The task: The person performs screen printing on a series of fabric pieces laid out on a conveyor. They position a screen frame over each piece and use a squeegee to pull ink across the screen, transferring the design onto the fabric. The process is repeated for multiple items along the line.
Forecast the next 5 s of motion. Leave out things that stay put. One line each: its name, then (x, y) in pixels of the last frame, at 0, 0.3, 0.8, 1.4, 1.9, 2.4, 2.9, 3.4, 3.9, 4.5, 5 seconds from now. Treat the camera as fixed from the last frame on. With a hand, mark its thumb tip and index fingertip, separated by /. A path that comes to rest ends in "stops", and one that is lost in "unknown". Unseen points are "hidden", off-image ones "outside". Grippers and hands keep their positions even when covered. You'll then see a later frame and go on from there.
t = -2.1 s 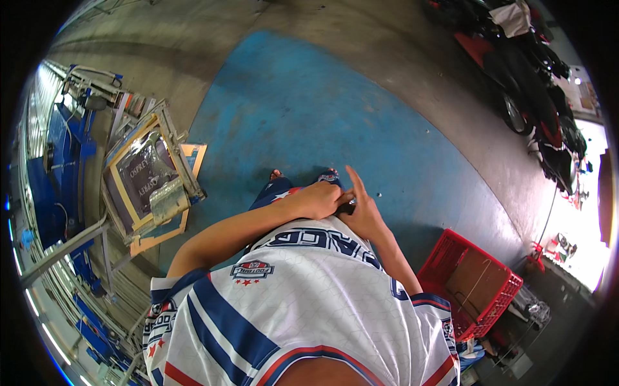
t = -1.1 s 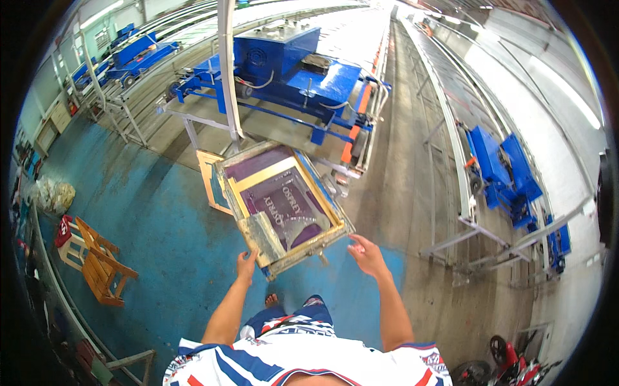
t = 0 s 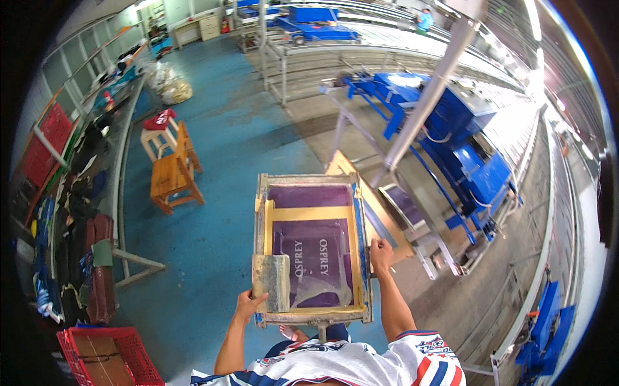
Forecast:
purple OSPREY printing screen with metal frame: (311, 248) (260, 208) (250, 108) (305, 53) (355, 49) (405, 62) (432, 87) (441, 109) stops
wooden-handled squeegee: (271, 283) (219, 234) (212, 110) (275, 40) (331, 35) (387, 44) (423, 70) (439, 92) stops
left hand: (266, 294)/(263, 290) (209, 250)/(213, 249) (194, 129)/(201, 133) (261, 46)/(266, 52) (320, 35)/(324, 40) (384, 48)/(386, 54) (424, 75)/(423, 80) (437, 98)/(435, 103) (434, 96)/(436, 98) stops
right hand: (374, 240)/(375, 245) (309, 192)/(314, 194) (296, 98)/(302, 105) (340, 60)/(342, 67) (380, 63)/(381, 68) (429, 83)/(428, 86) (446, 110)/(443, 112) (434, 119)/(433, 121) stops

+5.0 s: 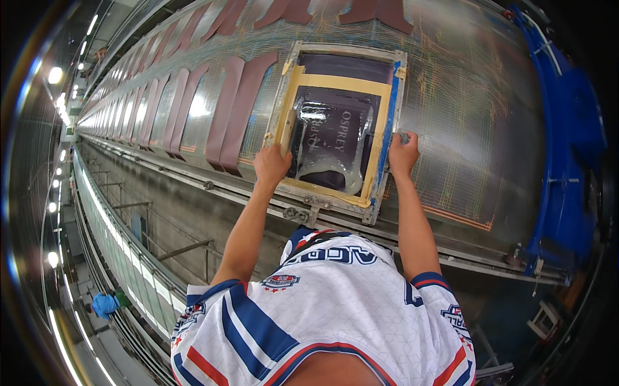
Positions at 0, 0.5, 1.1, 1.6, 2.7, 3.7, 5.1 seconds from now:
wooden-handled squeegee: (285, 143) (315, 156) (342, 155) (335, 119) (323, 172) (323, 172) (337, 96)
left hand: (288, 153)/(277, 153) (300, 145)/(309, 140) (336, 153)/(345, 158) (320, 124)/(328, 113) (304, 175)/(307, 167) (302, 173)/(308, 162) (325, 102)/(326, 93)
right hand: (397, 133)/(404, 132) (402, 129)/(410, 134) (408, 131)/(411, 134) (408, 137)/(412, 139) (344, 187)/(344, 173) (346, 180)/(347, 165) (409, 131)/(413, 136)

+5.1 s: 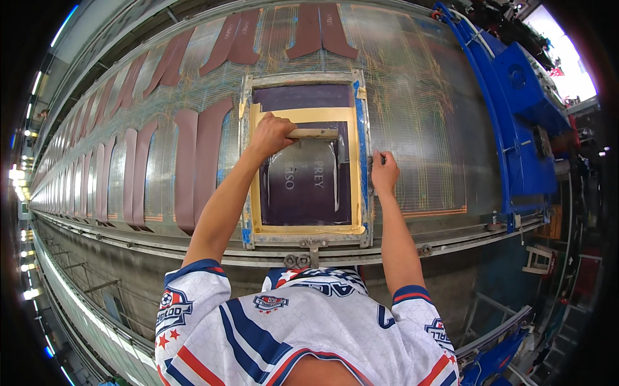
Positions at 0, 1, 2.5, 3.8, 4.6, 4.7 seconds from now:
purple OSPREY printing screen with metal frame: (305, 159) (236, 157) (234, 159) (244, 160) (200, 164) (194, 162)
wooden-handled squeegee: (304, 133) (231, 207) (237, 163) (234, 203) (203, 219) (196, 214)
left hand: (293, 142)/(292, 133) (220, 215)/(216, 207) (226, 171)/(222, 163) (220, 211)/(219, 202) (196, 226)/(197, 216) (182, 223)/(182, 213)
right hand: (376, 151)/(379, 155) (300, 146)/(303, 148) (255, 168)/(257, 159) (308, 148)/(313, 155) (272, 145)/(278, 152) (250, 149)/(256, 153)

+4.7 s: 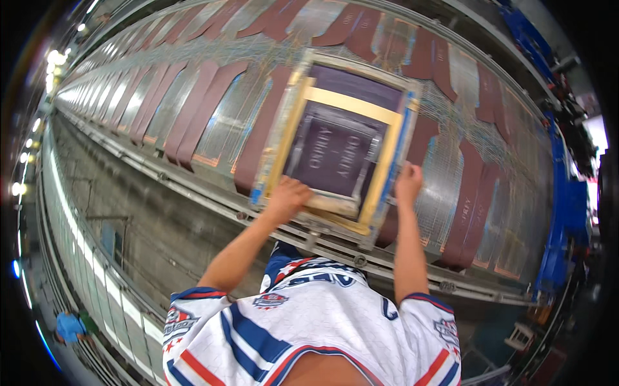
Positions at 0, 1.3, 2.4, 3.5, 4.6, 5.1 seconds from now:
purple OSPREY printing screen with metal frame: (337, 145) (285, 131) (285, 131) (292, 132) (272, 121) (269, 117)
wooden-handled squeegee: (323, 202) (282, 143) (273, 176) (282, 142) (259, 135) (270, 121)
left hand: (296, 205)/(304, 194) (268, 143)/(270, 137) (259, 171)/(262, 164) (262, 145)/(268, 138) (246, 139)/(246, 130) (254, 124)/(257, 117)
right hand: (401, 160)/(400, 164) (301, 155)/(303, 144) (293, 184)/(294, 171) (359, 140)/(363, 147) (326, 127)/(334, 131) (287, 135)/(292, 126)

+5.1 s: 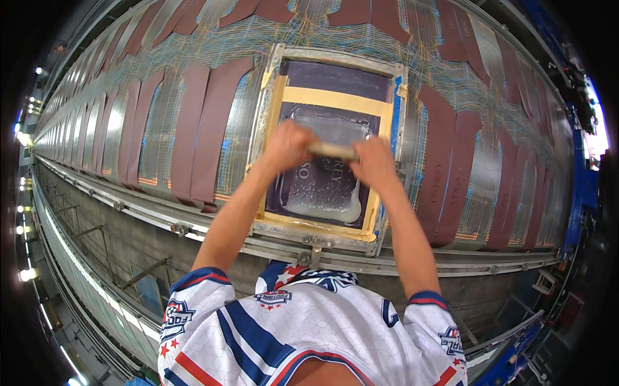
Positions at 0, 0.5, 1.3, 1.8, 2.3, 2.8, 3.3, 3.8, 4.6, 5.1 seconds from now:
wooden-handled squeegee: (329, 151) (333, 130) (323, 202) (320, 187) (324, 189) (306, 205) (319, 181) (333, 125) (337, 110) (318, 207)
left hand: (309, 157)/(312, 147) (315, 139)/(315, 128) (299, 206)/(305, 196) (304, 190)/(303, 181) (302, 192)/(309, 183) (285, 213)/(290, 202) (300, 184)/(300, 175) (315, 131)/(316, 123) (321, 116)/(318, 107) (297, 207)/(304, 198)
right hand: (351, 166)/(355, 155) (355, 146)/(360, 133) (353, 188)/(364, 173) (404, 154)/(406, 159) (411, 151)/(413, 157) (392, 149)/(393, 151) (395, 156)/(402, 161) (351, 143)/(357, 133) (356, 124)/(359, 112) (340, 208)/(349, 193)

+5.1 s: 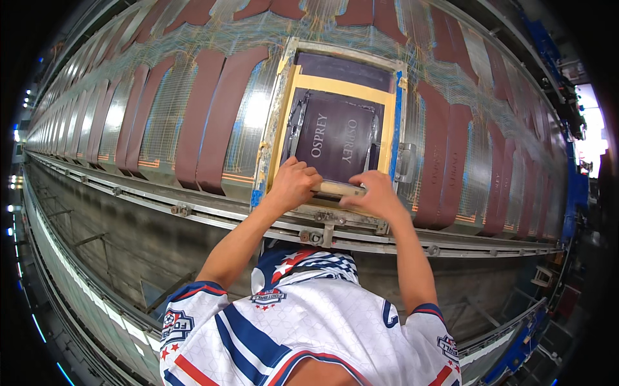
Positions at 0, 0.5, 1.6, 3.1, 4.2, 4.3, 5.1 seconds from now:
wooden-handled squeegee: (330, 189) (331, 159) (311, 178) (286, 190) (335, 122) (334, 134) (338, 97)
left hand: (309, 190)/(317, 181) (311, 163)/(314, 154) (298, 184)/(300, 174) (280, 193)/(274, 178) (318, 124)/(319, 116) (314, 135)/(316, 128) (322, 105)/(320, 95)
right hand: (351, 190)/(359, 175) (403, 143)/(407, 148) (393, 136)/(394, 140) (382, 143)/(383, 141) (355, 135)/(357, 124) (354, 147)/(355, 135) (355, 111)/(359, 102)

